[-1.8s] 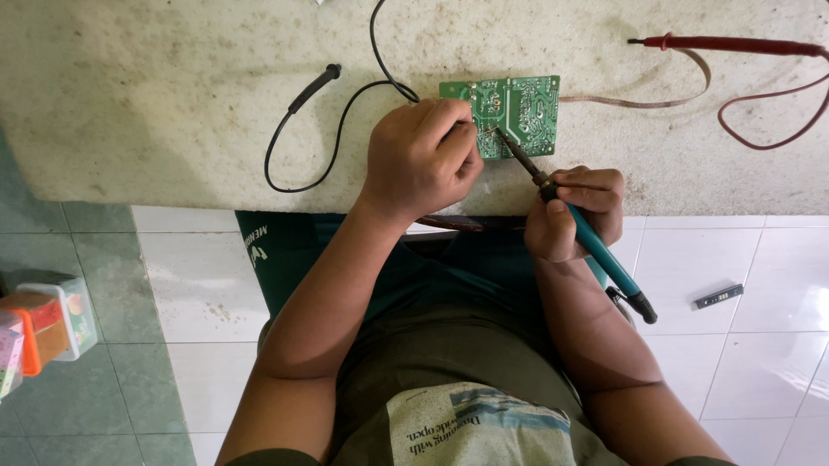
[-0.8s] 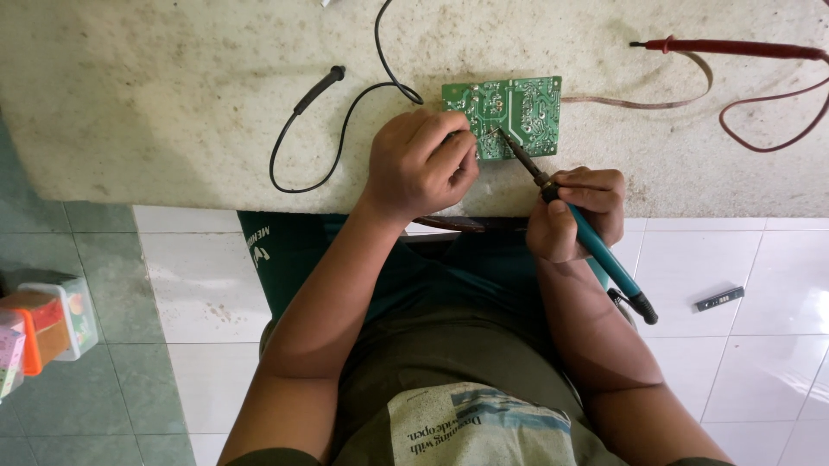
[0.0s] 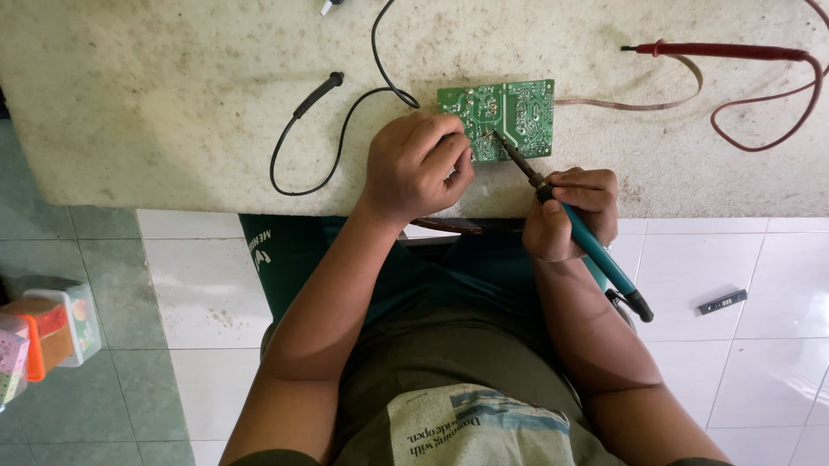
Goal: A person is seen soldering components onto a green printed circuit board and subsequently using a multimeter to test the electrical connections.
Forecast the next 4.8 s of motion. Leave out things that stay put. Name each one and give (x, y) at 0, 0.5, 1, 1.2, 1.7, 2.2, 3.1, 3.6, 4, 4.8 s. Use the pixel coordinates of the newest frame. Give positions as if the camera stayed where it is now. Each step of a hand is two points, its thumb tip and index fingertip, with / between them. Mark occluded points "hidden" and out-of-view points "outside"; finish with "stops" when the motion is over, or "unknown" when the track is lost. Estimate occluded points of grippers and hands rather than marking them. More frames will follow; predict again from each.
teal soldering iron: (573, 224) (573, 225) (620, 186) (630, 168) (623, 176) (623, 178) (622, 180) (621, 180) (610, 185) (604, 183)
blue solder wire spool: hidden hidden (421, 145) (422, 139) (428, 135) (433, 132) (438, 142) hidden hidden hidden
left hand: (460, 141)/(460, 149) (458, 140)/(458, 151) (445, 123)/(447, 125) (453, 123)/(457, 125) (462, 159)/(460, 135) (444, 151)/(432, 137) (473, 134)/(458, 114) (476, 132)/(466, 114) (475, 127)/(464, 112) (472, 124)/(460, 110)
right hand: (557, 198)/(557, 199) (558, 197)/(560, 200) (603, 171)/(608, 160) (615, 149)/(626, 148) (604, 159)/(615, 160) (601, 163)/(615, 159) (604, 162)/(615, 162) (600, 160)/(611, 163) (585, 165)/(598, 166) (578, 163)/(587, 164)

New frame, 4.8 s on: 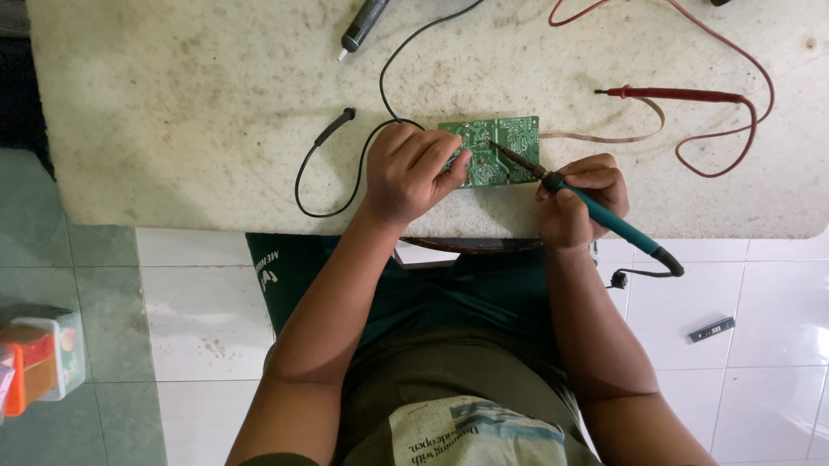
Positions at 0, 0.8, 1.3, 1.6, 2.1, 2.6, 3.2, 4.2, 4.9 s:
right hand: (562, 187)/(570, 188) (561, 187)/(570, 186) (562, 186)/(570, 185) (562, 185)/(570, 186) (563, 185)/(570, 184) (579, 186)/(587, 189) (572, 186)/(582, 189) (565, 192)/(573, 191) (564, 190)/(571, 189)

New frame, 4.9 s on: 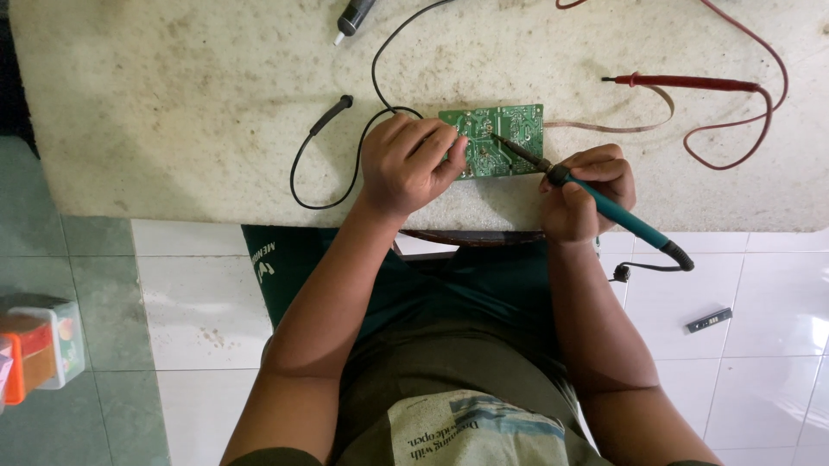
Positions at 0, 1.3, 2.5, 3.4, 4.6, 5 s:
teal soldering iron: (593, 198) (605, 198) outside outside stops
blue solder wire spool: hidden (429, 149) (410, 133) (413, 122) hidden (474, 35)
left hand: (464, 137)/(453, 135) (451, 142)/(447, 122) (434, 164)/(403, 120) (428, 114)/(405, 90) (469, 34)/(491, 36) (463, 116)/(454, 96)
right hand: (569, 182)/(576, 182) (584, 181)/(596, 183) outside outside (789, 224)/(803, 221) (616, 227)/(634, 192)

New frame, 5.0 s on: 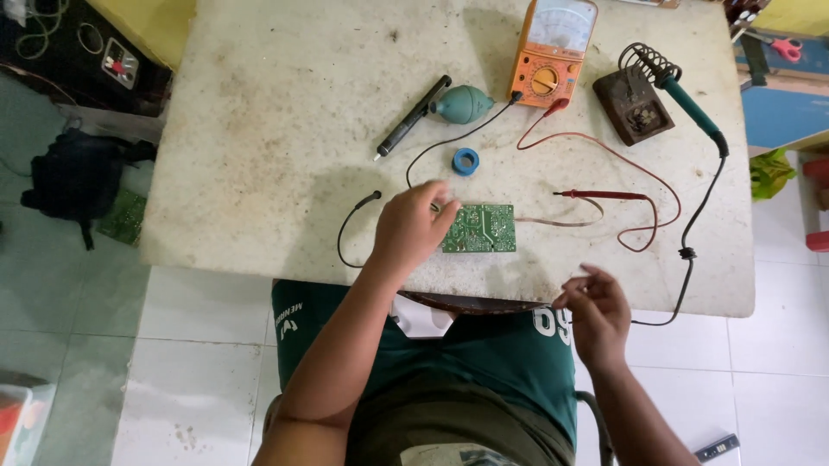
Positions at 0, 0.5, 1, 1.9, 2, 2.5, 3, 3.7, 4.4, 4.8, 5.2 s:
black multimeter probe: (368, 201) (368, 201) (362, 194) (410, 231) (428, 236) (435, 229) (437, 230) (432, 230) (422, 221) stops
red multimeter probe: (601, 194) (601, 194) (619, 204) (591, 248) (584, 244) (546, 235) (542, 230) (549, 236) (523, 225) (520, 225) (514, 226)
left hand: (457, 202)/(452, 192) (425, 232)/(413, 226) (367, 193)/(374, 189) (410, 230)/(416, 227) (436, 235)/(441, 228) (450, 225)/(449, 220) (452, 225)/(455, 216) (453, 225)/(447, 221) (439, 216)/(436, 211) stops
right hand: (574, 294)/(583, 267) (606, 199)/(609, 190) (646, 209)/(638, 202) (593, 242)/(593, 236) (580, 245)/(576, 235) (527, 231)/(538, 231) (524, 228)/(535, 228) (534, 235)/(543, 237) (513, 226)/(525, 224) (509, 224)/(523, 223) (502, 225)/(514, 224)

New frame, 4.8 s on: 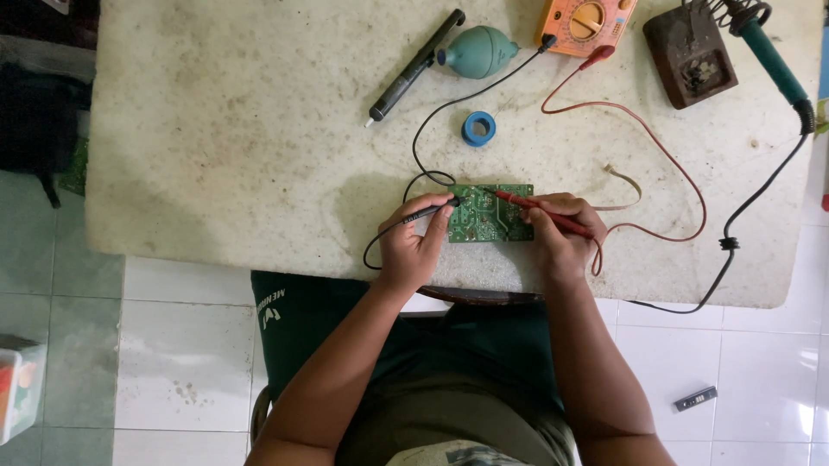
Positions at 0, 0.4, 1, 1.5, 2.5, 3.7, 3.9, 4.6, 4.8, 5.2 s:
red multimeter probe: (541, 212) (535, 215) (534, 214) (533, 214) (533, 214) (533, 214) (534, 215) (599, 228) (597, 228) (585, 225)
right hand: (528, 209)/(544, 207) (520, 212)/(534, 210) (521, 211)/(533, 211) (521, 210)/(532, 210) (520, 211)/(532, 209) (525, 210)/(534, 210) (530, 212)/(541, 213) (580, 222)/(595, 225) (582, 218)/(596, 227) (565, 218)/(578, 220)

